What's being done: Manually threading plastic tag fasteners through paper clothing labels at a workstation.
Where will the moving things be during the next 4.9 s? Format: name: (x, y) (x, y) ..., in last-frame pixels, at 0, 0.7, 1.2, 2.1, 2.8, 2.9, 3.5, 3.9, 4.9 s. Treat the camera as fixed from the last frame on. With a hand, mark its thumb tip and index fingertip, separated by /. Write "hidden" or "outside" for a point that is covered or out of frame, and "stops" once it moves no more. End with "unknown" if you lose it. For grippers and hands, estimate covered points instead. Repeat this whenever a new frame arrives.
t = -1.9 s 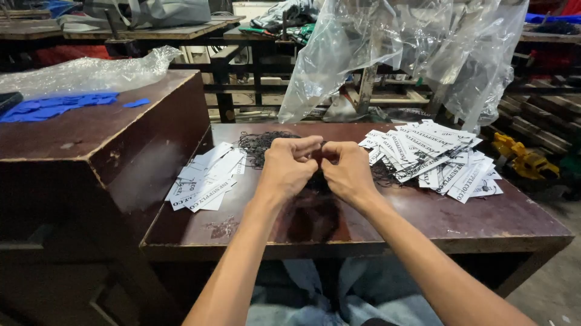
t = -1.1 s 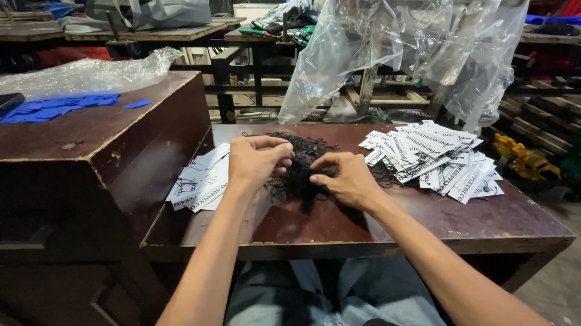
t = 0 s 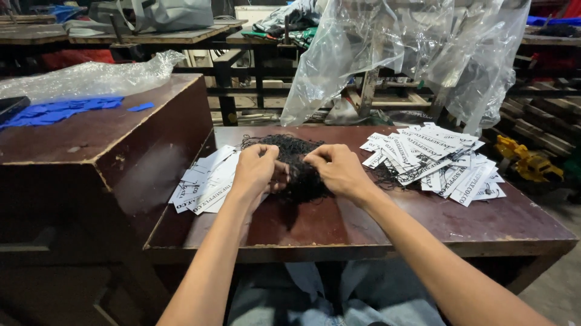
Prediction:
black string tag fastener: hidden hidden hidden hidden hidden hidden hidden (301, 146) (291, 169)
left hand: (277, 150)/(280, 152) (312, 156)/(316, 131) (278, 113)/(288, 119) (245, 120)/(266, 132) (281, 186)/(283, 164) (278, 183)/(280, 157) (279, 167)/(284, 167) (293, 143)/(301, 148) (271, 144)/(264, 135)
right hand: (306, 155)/(303, 158) (314, 129)/(313, 122) (307, 180)/(303, 167) (297, 158)/(294, 149) (296, 185)/(293, 172) (297, 179)/(298, 172) (305, 155)/(302, 150) (298, 169)/(293, 160) (297, 161)/(293, 166)

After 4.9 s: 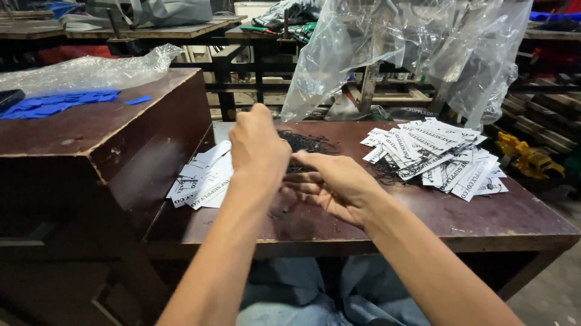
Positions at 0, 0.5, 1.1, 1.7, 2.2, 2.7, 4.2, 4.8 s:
white printed paper label: hidden hidden (223, 172) (241, 179) (272, 190) (284, 195) (289, 182) (287, 180)
black string tag fastener: (290, 165) (306, 170) (301, 198) (302, 198) (303, 200) (304, 197) (303, 190) (295, 174)
left hand: (270, 140)/(263, 130) (303, 188)/(301, 190) (234, 183)/(223, 175) (246, 174)/(246, 160) (277, 165)/(277, 157) (291, 172)/(289, 166) (290, 174)/(295, 171) (286, 167)/(291, 165)
right hand: (296, 156)/(292, 161) (310, 157)/(313, 154) (305, 176)/(304, 170) (304, 177)/(304, 176) (306, 176)/(306, 176) (307, 177)/(306, 177) (308, 174)/(308, 179) (304, 181)/(305, 179)

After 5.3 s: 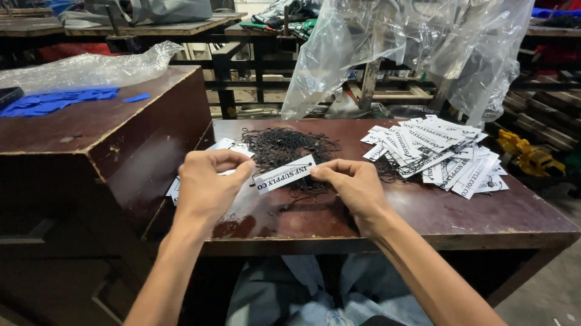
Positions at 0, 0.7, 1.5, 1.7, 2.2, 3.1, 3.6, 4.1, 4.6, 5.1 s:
white printed paper label: (285, 174) (304, 164) (333, 149) (364, 139) (437, 139) (424, 142) stops
black string tag fastener: (280, 172) (277, 173) (354, 159) (385, 153) hidden hidden hidden hidden hidden hidden
left hand: (250, 166)/(253, 163) (223, 170)/(228, 166) (228, 188)/(233, 183) (229, 188)/(233, 185) (234, 189)/(236, 192) (258, 182)/(262, 177) (308, 188)/(303, 172) (263, 169)/(265, 161) (327, 168)/(330, 156) (312, 166)/(314, 161)
right hand: (310, 171)/(310, 170) (330, 165)/(329, 164) (362, 154)/(360, 157) (390, 142)/(392, 150) (446, 139)/(444, 144) (360, 158)/(365, 162) (322, 172)/(323, 168) (339, 141)/(338, 139) (321, 138)/(320, 135) (324, 145)/(323, 142)

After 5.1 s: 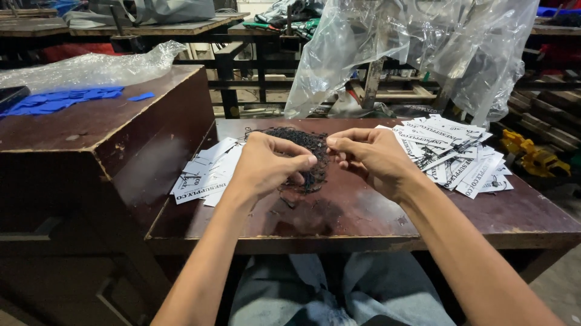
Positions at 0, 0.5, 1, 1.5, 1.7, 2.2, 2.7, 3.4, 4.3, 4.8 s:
white printed paper label: hidden hidden hidden hidden hidden hidden hidden (228, 166) (259, 171) (297, 186)
black string tag fastener: (328, 154) (346, 163) (363, 177) (313, 185) (313, 185) (308, 173) (306, 183) (332, 184) (334, 185) (340, 187)
left hand: (316, 165)/(317, 160) (290, 171)/(292, 171) (282, 183)/(287, 183) (308, 179)/(315, 183) (307, 181)/(313, 184) (305, 180)/(315, 178) (299, 176)/(308, 173) (225, 194)/(203, 152) (259, 174)/(270, 164) (309, 171)/(313, 155)
right hand: (328, 144)/(326, 141) (342, 152)/(338, 146) (356, 167)/(354, 160) (314, 187)/(305, 175) (317, 188)/(308, 180) (307, 164)/(305, 159) (312, 179)/(308, 178) (324, 173)/(321, 171) (321, 164)/(319, 170) (326, 162)/(321, 166)

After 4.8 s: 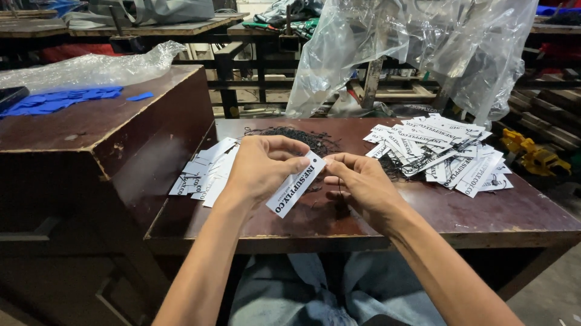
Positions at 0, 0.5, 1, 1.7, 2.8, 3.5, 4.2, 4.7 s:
white printed paper label: (296, 185) (298, 186) (295, 188) (292, 200) (298, 183) (304, 172) (318, 164) (322, 148)
black string tag fastener: (340, 186) (337, 187) (322, 164) (316, 170) (311, 170) (296, 171) (290, 170) (357, 158)
left hand: (308, 170)/(312, 154) (312, 171)/(315, 156) (308, 172)/(310, 158) (313, 175)/(317, 164) (302, 167)/(310, 164) (251, 174)/(258, 169) (229, 181)/(237, 176) (252, 194)/(259, 186)
right hand: (325, 161)/(321, 165) (321, 164)/(313, 168) (324, 159)/(312, 166) (316, 173)/(312, 172) (317, 175)/(315, 172) (329, 166)/(328, 162) (344, 160)/(344, 156) (353, 149)/(351, 148)

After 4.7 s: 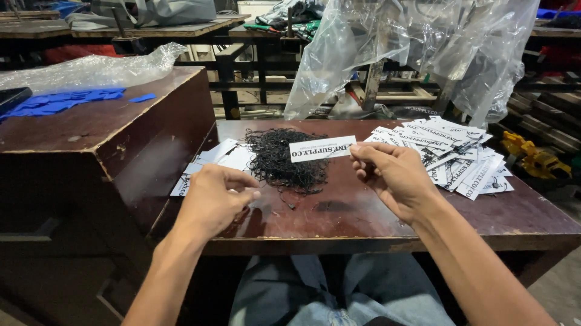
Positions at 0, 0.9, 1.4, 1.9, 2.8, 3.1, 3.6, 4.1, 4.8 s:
white printed paper label: (323, 149) (433, 138) (435, 146) stops
black string tag fastener: (359, 159) (456, 153) (456, 151) hidden hidden hidden hidden hidden hidden
black string tag fastener: hidden hidden hidden hidden hidden hidden (299, 172) (309, 157) (333, 151)
left hand: (254, 195)/(260, 187) (263, 193)/(261, 187) (262, 193)/(260, 189) (262, 192)/(260, 191) (288, 183)/(287, 177) (297, 176)/(294, 167) (293, 178)/(290, 170) (299, 176)/(283, 153) (268, 175)/(264, 161)
right hand: (354, 150)/(352, 149) (455, 138)/(461, 142) (463, 148)/(470, 156) (424, 151)/(429, 149) (331, 175)/(330, 168) (327, 168)/(326, 165) (300, 168)/(299, 165) (312, 156)/(310, 157) (342, 146)/(339, 152)

